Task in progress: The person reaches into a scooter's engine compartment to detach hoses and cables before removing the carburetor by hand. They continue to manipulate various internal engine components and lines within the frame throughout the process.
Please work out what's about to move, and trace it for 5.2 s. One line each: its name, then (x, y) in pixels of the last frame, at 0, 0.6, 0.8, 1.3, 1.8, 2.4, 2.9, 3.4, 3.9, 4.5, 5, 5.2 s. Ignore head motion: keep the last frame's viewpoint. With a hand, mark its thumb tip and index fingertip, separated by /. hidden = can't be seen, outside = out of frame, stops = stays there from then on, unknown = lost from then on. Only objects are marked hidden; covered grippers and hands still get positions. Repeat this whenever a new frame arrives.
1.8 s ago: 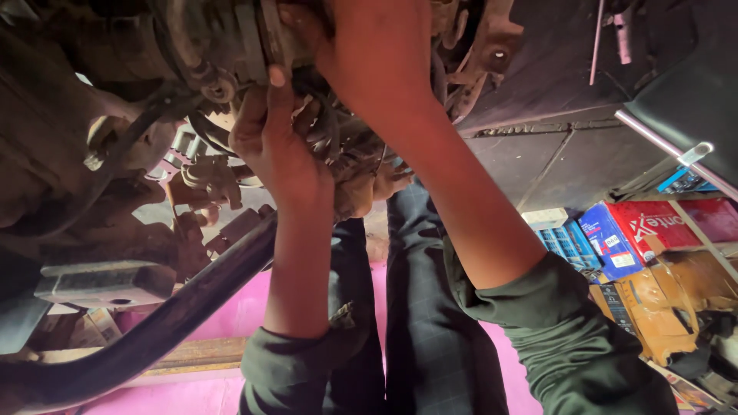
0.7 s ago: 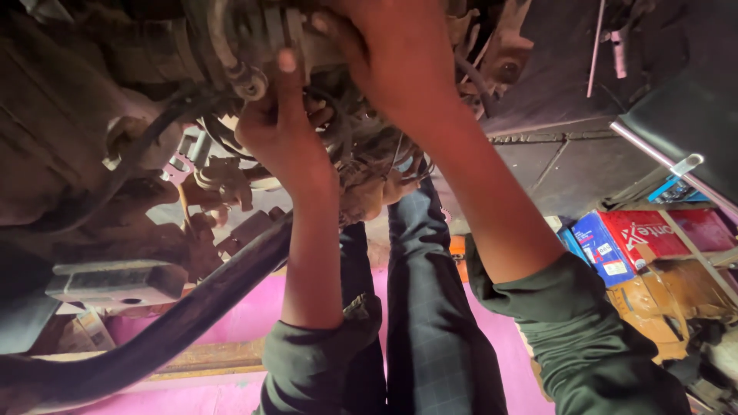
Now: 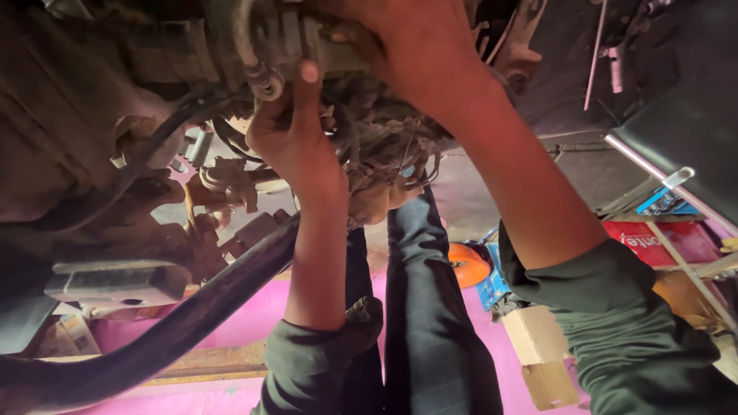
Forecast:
metal carburetor with intake pipe: (297, 40) (301, 43) (301, 52) (307, 58) (311, 67) (310, 54) (317, 53) (319, 55) (315, 56) (325, 49) stops
left hand: (305, 68)/(310, 74) (313, 63)/(315, 89) (345, 125)/(292, 103) unknown
right hand: (346, 34)/(321, 4) (342, 52)/(330, 11) (345, 50)/(328, 7) (342, 48)/(332, 20) (340, 47)/(331, 22) (346, 45)/(345, 4) (344, 41)/outside (360, 48)/(359, 7) (353, 43)/(356, 25) (361, 38)/(360, 21) stops

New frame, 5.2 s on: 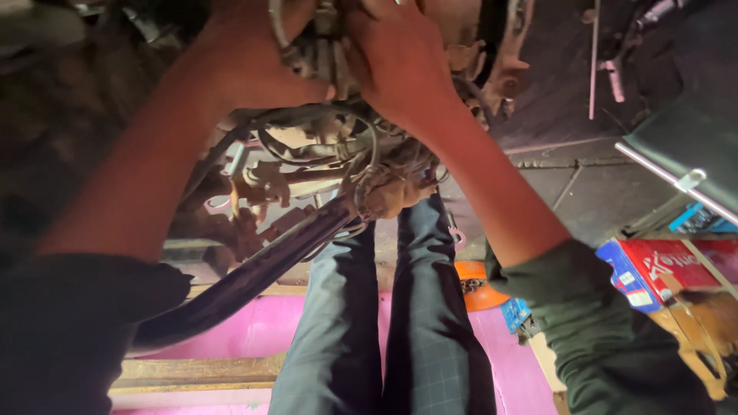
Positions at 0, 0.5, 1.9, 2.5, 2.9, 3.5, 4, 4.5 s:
metal carburetor with intake pipe: (327, 62) (334, 50) (341, 50) stops
left hand: (323, 92)/(302, 8) (320, 84)/outside (324, 84)/(323, 4) (323, 85)/(316, 4) (321, 85)/(303, 26) (335, 77)/(315, 26) (331, 91)/(321, 6) (333, 87)/(315, 15)
right hand: (360, 50)/(354, 33) (321, 112)/(347, 88) (336, 104)/(359, 76) (360, 134)/(367, 120) (347, 108)/(349, 102) (343, 80)/(340, 87) (344, 90)/(335, 90) (351, 92)/(352, 76)

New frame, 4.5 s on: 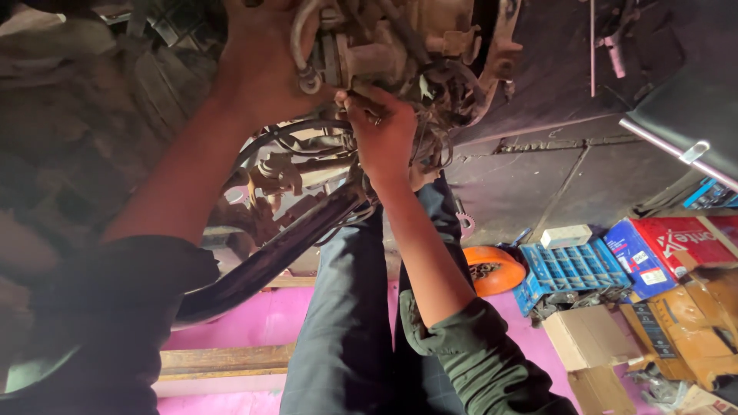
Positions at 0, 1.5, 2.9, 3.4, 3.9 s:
left hand: (333, 98)/(313, 33) (323, 99)/(307, 3) unknown
right hand: (351, 100)/(351, 85) (632, 47)/(658, 29) (381, 82)/(388, 82) (377, 85)/(387, 73) (376, 84)/(379, 71)

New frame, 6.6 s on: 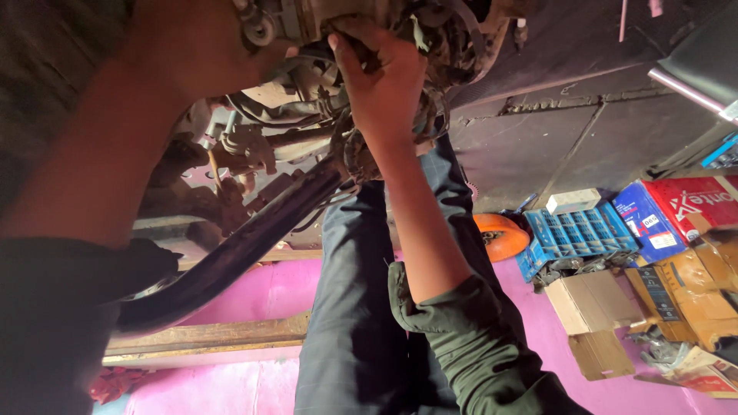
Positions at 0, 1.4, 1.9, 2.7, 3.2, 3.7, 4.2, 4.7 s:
metal carburetor with intake pipe: (297, 16) (296, 11) outside stops
left hand: (289, 55)/(246, 8) (294, 53)/outside (291, 56)/outside (292, 58)/outside (289, 64)/outside (289, 70)/outside (289, 66)/outside (289, 57)/outside
right hand: (334, 39)/(339, 24) (333, 33)/(341, 43) (324, 28)/(333, 43) (325, 33)/(332, 31) (326, 34)/(336, 45) (325, 31)/(334, 35) (328, 31)/(346, 48) (319, 32)/(338, 43)

